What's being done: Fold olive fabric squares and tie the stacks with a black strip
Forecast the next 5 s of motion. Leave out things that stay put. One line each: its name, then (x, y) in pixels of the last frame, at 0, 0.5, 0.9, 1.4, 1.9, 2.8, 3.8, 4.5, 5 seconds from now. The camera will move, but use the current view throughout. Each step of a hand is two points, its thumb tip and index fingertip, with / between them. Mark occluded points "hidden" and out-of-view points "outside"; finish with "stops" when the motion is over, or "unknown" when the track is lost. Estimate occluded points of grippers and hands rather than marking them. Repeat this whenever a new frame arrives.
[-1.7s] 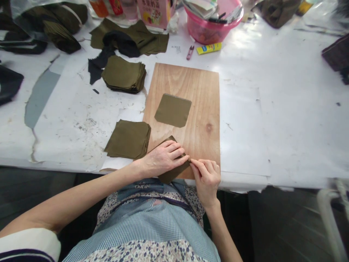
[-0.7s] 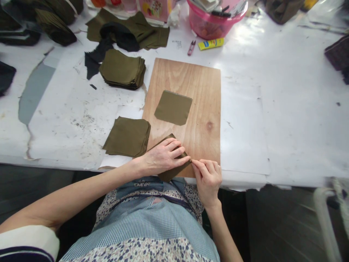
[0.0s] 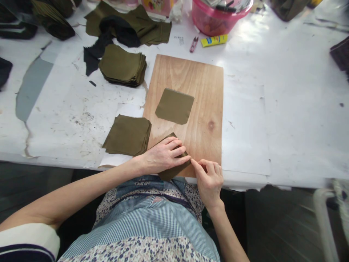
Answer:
olive fabric square: (172, 159) (171, 158) (173, 158) (172, 159) (171, 159) (134, 135) (130, 134) hidden hidden
olive fabric square: (174, 106) (174, 106) (174, 106) (174, 106) (174, 106) (174, 106) (187, 146) (173, 162) (173, 162)
left hand: (180, 160)/(190, 158) (180, 160)/(188, 157) (178, 156)/(184, 154) (176, 154)/(180, 152) (175, 153)/(179, 152) (115, 126)/(120, 120) (117, 127)/(114, 119) (176, 154)/(181, 149) (175, 152)/(177, 150)
right hand: (197, 166)/(192, 159) (198, 167)/(192, 159) (202, 167)/(199, 160) (189, 158)/(191, 159) (189, 157)/(190, 162) (186, 130)/(187, 126) (178, 162)/(177, 162) (178, 172)/(172, 170) (183, 151)/(186, 151)

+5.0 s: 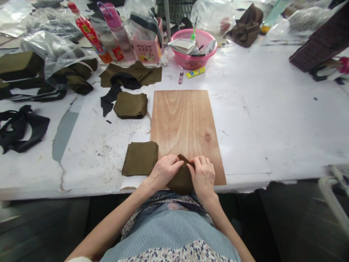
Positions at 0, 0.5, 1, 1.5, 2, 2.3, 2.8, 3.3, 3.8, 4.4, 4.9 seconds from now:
left hand: (181, 166)/(183, 164) (180, 161)/(185, 155) (180, 162)/(183, 158) (180, 162)/(183, 158) (180, 162)/(183, 158) (180, 163)/(184, 158) (178, 162)/(182, 157) (176, 160)/(180, 153) (181, 167)/(186, 159) (183, 169)/(188, 162) (183, 170)/(191, 163)
right hand: (188, 164)/(191, 164) (189, 163)/(189, 163) (191, 165)/(188, 163) (192, 166)/(187, 163) (192, 166)/(187, 162) (191, 166)/(187, 162) (191, 166)/(187, 161) (191, 166)/(186, 161) (194, 168)/(190, 165) (196, 170)/(192, 166) (199, 173)/(195, 169)

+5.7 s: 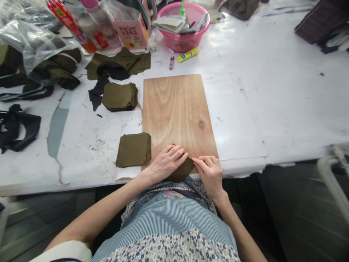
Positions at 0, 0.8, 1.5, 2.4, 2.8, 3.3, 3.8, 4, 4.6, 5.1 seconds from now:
olive fabric square: (178, 164) (178, 165) (178, 165) (177, 165) (178, 165) (178, 165) (179, 168) (177, 164) (133, 152) (133, 151)
left hand: (181, 161)/(188, 154) (184, 164)/(193, 158) (185, 165)/(194, 159) (185, 165)/(195, 160) (185, 165)/(194, 160) (180, 161)/(186, 155) (181, 157)/(186, 152) (176, 154)/(177, 152) (123, 157)/(119, 146) (119, 158)/(116, 151)
right hand: (196, 162)/(193, 159) (198, 164)/(195, 161) (198, 165)/(195, 162) (202, 168)/(196, 162) (205, 167)/(198, 161) (203, 167)/(196, 161) (190, 160)/(194, 162) (180, 152)/(182, 152) (130, 138)/(126, 136) (129, 136)/(123, 134)

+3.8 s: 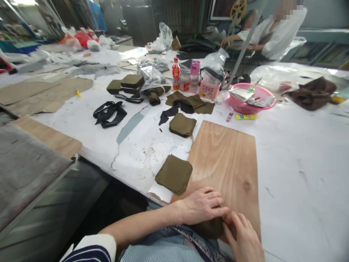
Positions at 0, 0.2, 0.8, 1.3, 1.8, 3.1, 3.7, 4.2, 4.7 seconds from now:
olive fabric square: (210, 222) (213, 218) (176, 176) (173, 174) (174, 178) hidden hidden hidden hidden
stack of olive fabric squares: (174, 175) (174, 175) (174, 175) (174, 175) (174, 175) (175, 174) (181, 127) (185, 124) hidden
left hand: (219, 212)/(226, 210) (215, 205)/(215, 203) (166, 176)/(168, 165) (160, 174)/(161, 166) (163, 172)/(164, 165) (167, 164)/(169, 166) (174, 123)/(175, 121) (177, 123)/(176, 119) (179, 123)/(175, 118)
right hand: (225, 221)/(227, 226) (221, 206)/(221, 207) (178, 163)/(175, 158) (175, 159)/(171, 154) (172, 165)/(165, 161) (174, 164)/(173, 160) (186, 123)/(190, 123) (192, 122)/(195, 119) unknown

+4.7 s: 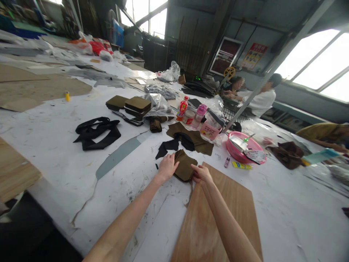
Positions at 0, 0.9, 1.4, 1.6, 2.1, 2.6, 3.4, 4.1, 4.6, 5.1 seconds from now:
thick stack of olive fabric squares: (184, 167) (183, 166) outside outside outside outside outside outside outside outside
left hand: (178, 161)/(174, 154) (177, 161)/(174, 156) (196, 226)/(196, 205) (198, 241)/(199, 220) (196, 242)/(195, 222) (196, 243)/(195, 224) outside/(199, 255) outside outside outside/(198, 251)

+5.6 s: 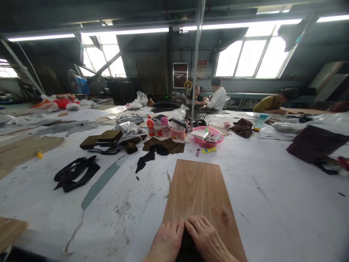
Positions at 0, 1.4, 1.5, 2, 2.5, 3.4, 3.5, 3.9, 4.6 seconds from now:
thick stack of olive fabric squares: (187, 247) (186, 255) (186, 255) outside (192, 254) (135, 204) (133, 204) (129, 202) (127, 211)
black fabric strip: (151, 155) (151, 155) (151, 155) (151, 155) (151, 155) (151, 155) (151, 155) (148, 159) (150, 183)
left hand: (172, 232)/(182, 221) outside/(184, 240) outside/(184, 240) outside/(185, 244) outside/(199, 257) (132, 208)/(146, 197) (129, 208)/(143, 196) (123, 206)/(140, 193) (129, 217)/(136, 202)
right hand: (192, 228)/(184, 225) (192, 258)/(184, 233) (192, 261)/(184, 232) outside/(192, 249) (194, 255)/(186, 251) (160, 165)/(157, 162) (155, 162)/(153, 158) (149, 161)/(148, 163) (146, 207)/(147, 202)

